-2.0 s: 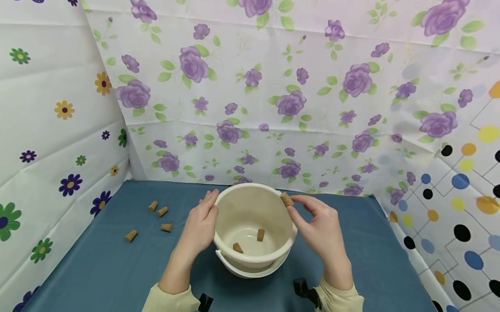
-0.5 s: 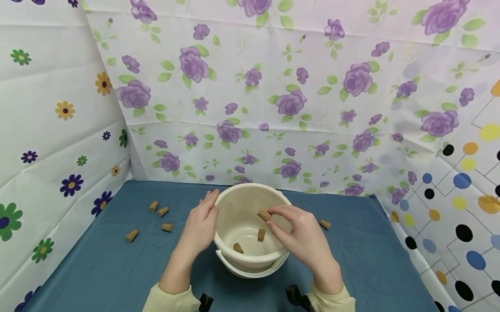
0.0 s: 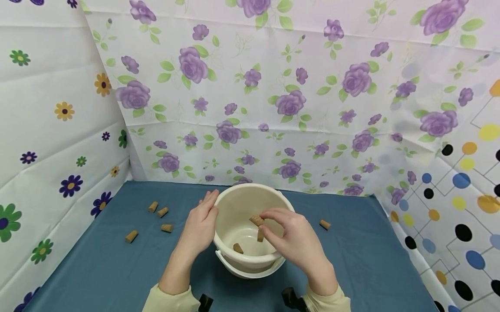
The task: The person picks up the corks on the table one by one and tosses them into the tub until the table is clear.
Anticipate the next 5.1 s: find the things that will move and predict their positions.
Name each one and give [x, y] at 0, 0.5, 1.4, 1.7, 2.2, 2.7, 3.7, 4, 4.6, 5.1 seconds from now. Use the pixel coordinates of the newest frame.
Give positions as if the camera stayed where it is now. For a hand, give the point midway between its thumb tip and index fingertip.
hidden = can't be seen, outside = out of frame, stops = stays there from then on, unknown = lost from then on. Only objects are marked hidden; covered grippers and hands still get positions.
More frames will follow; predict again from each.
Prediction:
brown cork: [256, 220] [251, 241] stops
right hand: [256, 221] [250, 224] [254, 221] [257, 219] [266, 215] [295, 211] [321, 209] [321, 207] [325, 207] [321, 212]

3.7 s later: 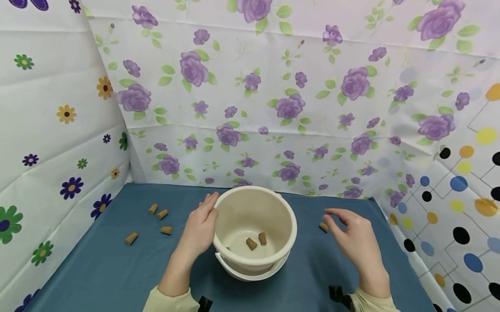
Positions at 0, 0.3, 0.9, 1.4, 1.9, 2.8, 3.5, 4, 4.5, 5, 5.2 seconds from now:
brown cork: [323, 227] [323, 227] [323, 227] [323, 227] [323, 227] [324, 226] [326, 225] [330, 216] [330, 209] [327, 204] [327, 204]
right hand: [320, 211] [320, 209] [324, 209] [320, 214] [320, 218] [320, 224] [323, 225] [325, 216] [326, 209] [323, 202] [322, 202]

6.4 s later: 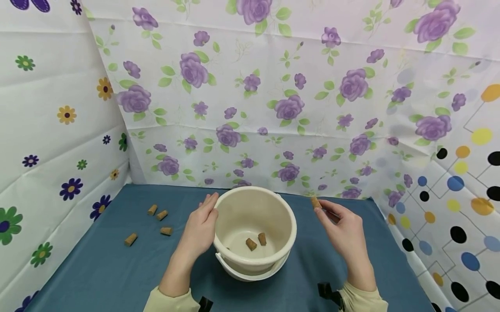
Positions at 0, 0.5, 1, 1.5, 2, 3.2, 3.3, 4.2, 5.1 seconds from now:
brown cork: [316, 203] [310, 203] [309, 202] [299, 201] [290, 199] [251, 215] [249, 215] [259, 255] [259, 255]
right hand: [312, 203] [306, 203] [305, 203] [298, 203] [286, 201] [249, 215] [248, 216] [249, 213] [280, 201]

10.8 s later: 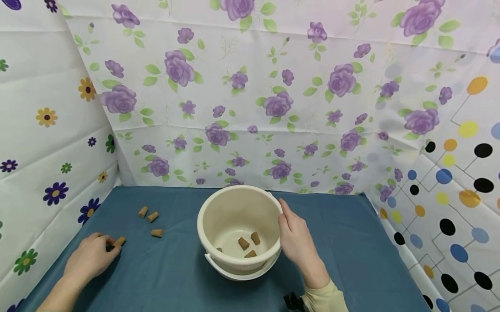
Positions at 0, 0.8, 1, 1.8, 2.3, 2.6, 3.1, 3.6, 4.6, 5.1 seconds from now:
brown cork: [120, 242] [129, 234] [132, 231] [158, 226] [174, 223] [187, 219] [210, 217] [226, 215] [237, 220] [231, 232]
left hand: [120, 246] [129, 238] [132, 234] [160, 227] [176, 224] [188, 220] [209, 219] [224, 218] [234, 220] [235, 219]

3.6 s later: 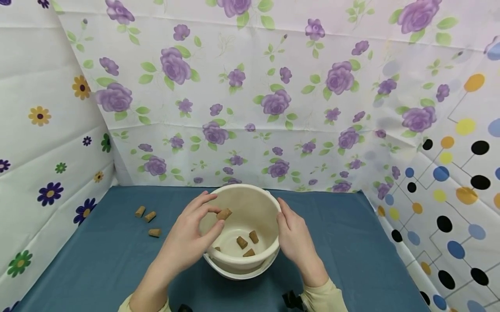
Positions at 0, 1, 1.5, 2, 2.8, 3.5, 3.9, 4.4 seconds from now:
brown cork: [224, 214] [235, 219] [229, 231] [223, 243] stops
left hand: [222, 217] [232, 220] [233, 218] [234, 218] [234, 218] [234, 218] [229, 215] [210, 215]

